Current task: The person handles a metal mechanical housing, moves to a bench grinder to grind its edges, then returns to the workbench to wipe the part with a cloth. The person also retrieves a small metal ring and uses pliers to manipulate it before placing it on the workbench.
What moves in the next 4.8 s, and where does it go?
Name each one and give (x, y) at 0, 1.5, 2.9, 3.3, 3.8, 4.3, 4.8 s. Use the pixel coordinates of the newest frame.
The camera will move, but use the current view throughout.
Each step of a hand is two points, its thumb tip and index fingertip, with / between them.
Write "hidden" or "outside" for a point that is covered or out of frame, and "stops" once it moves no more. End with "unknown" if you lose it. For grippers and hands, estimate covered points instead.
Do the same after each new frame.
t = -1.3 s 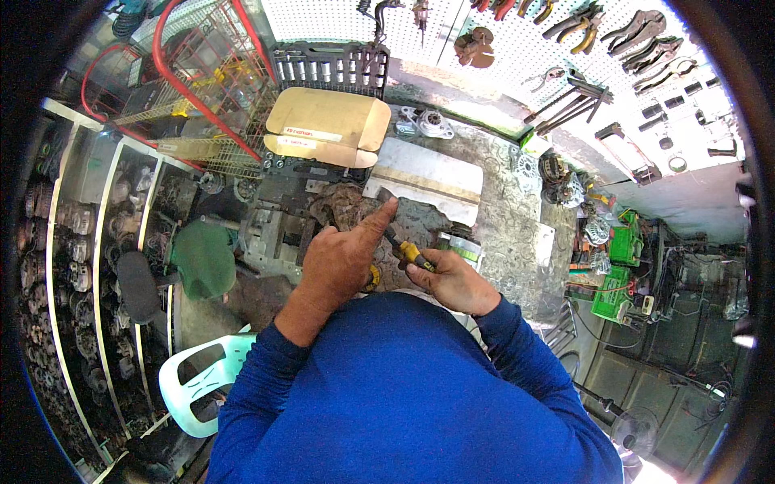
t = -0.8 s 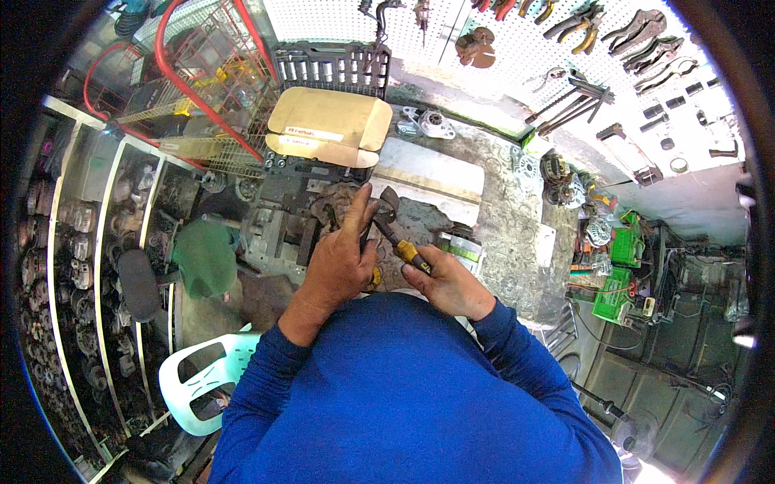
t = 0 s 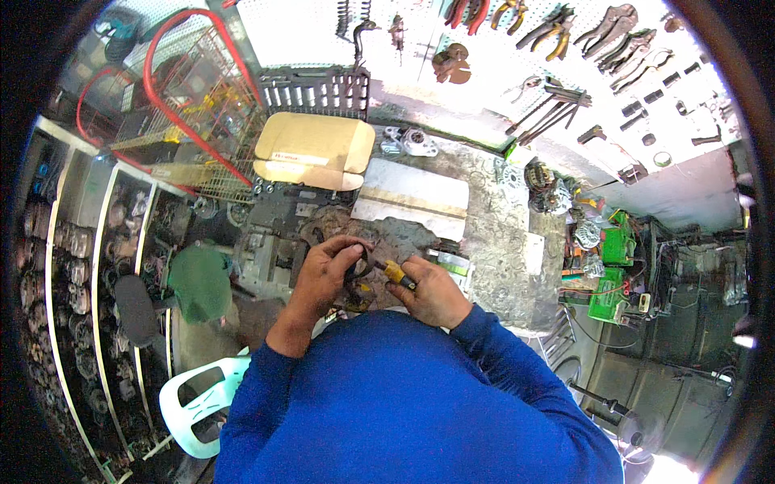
yellow-handled pliers: (387, 269) (381, 264) (551, 30) stops
small dark metal ring: (360, 260) (276, 249) (304, 259) (321, 264) (417, 239) (346, 314) (324, 417)
left hand: (358, 248)/(367, 248) (253, 226)/(260, 229) (311, 269)/(309, 267) (326, 260)/(322, 263) (284, 191)/(283, 166) (353, 324)/(343, 318) (325, 422)/(327, 417)
right hand: (392, 288)/(402, 280) (392, 280)/(397, 268) (522, 17)/(523, 18) (392, 192)/(386, 181) (411, 241)/(401, 236) (353, 315)/(355, 308) (328, 418)/(321, 414)

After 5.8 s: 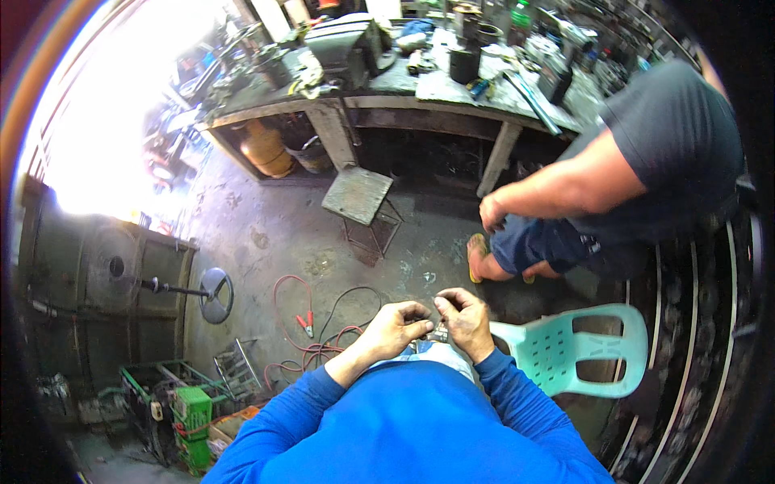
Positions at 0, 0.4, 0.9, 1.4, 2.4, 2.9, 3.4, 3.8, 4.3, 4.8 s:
small dark metal ring: (434, 317) (355, 279) (255, 211) (232, 151) (242, 81) (249, 80) (253, 71) stops
left hand: (428, 325)/(429, 320) (354, 288)/(356, 280) (254, 215)/(257, 213) (228, 164)/(233, 165) (240, 83)/(245, 83) (246, 80)/(251, 77) (251, 69)/(257, 70) stops
right hand: (435, 302)/(435, 301) (355, 266)/(354, 267) (254, 210)/(262, 214) (225, 155)/(229, 145) (240, 80)/(242, 83) (249, 79)/(251, 84) (249, 74)/(256, 68) (251, 77)/(256, 68) (252, 74)/(255, 68) (260, 67)/(263, 69)

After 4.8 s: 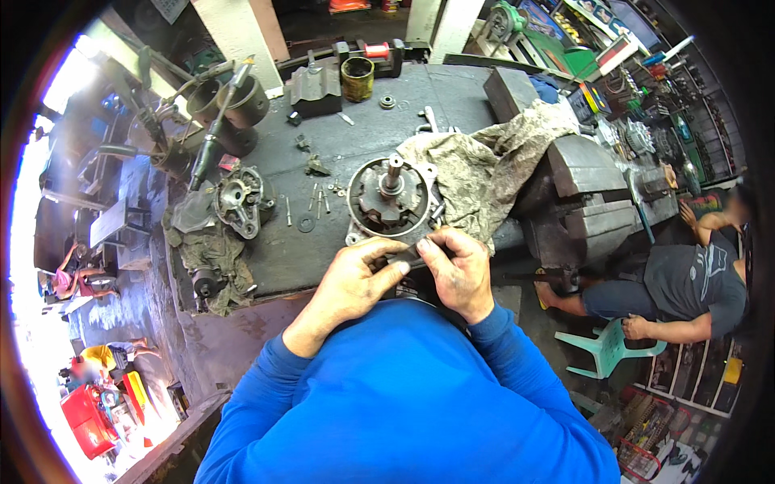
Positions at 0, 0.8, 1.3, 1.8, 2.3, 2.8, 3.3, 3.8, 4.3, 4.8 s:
small dark metal ring: (407, 254) (404, 238) (403, 240) (337, 248) (303, 268) (296, 269) (325, 269) hidden hidden hidden
round metal alternator housing with rotor shaft and pulley: (389, 197) (389, 197) (389, 197) (389, 197) (384, 201) (396, 199) (403, 196) (406, 207) (429, 235) (466, 233)
left hand: (404, 268)/(403, 250) (392, 252)/(397, 239) (385, 246)/(393, 237) (353, 254)/(357, 240) (305, 269)/(310, 255) (301, 273)/(307, 259) (320, 273)/(329, 262) (396, 219)/(455, 244) (426, 249)/(452, 234) (461, 285)/(473, 238)
right hand: (418, 244)/(420, 246) (405, 256)/(412, 226) (412, 249)/(417, 236) (414, 133)/(437, 129) (375, 190)/(403, 169) (411, 199)/(419, 172) (424, 196)/(427, 182) (432, 214)/(439, 208) (446, 260)/(456, 252) (480, 280)/(509, 247)

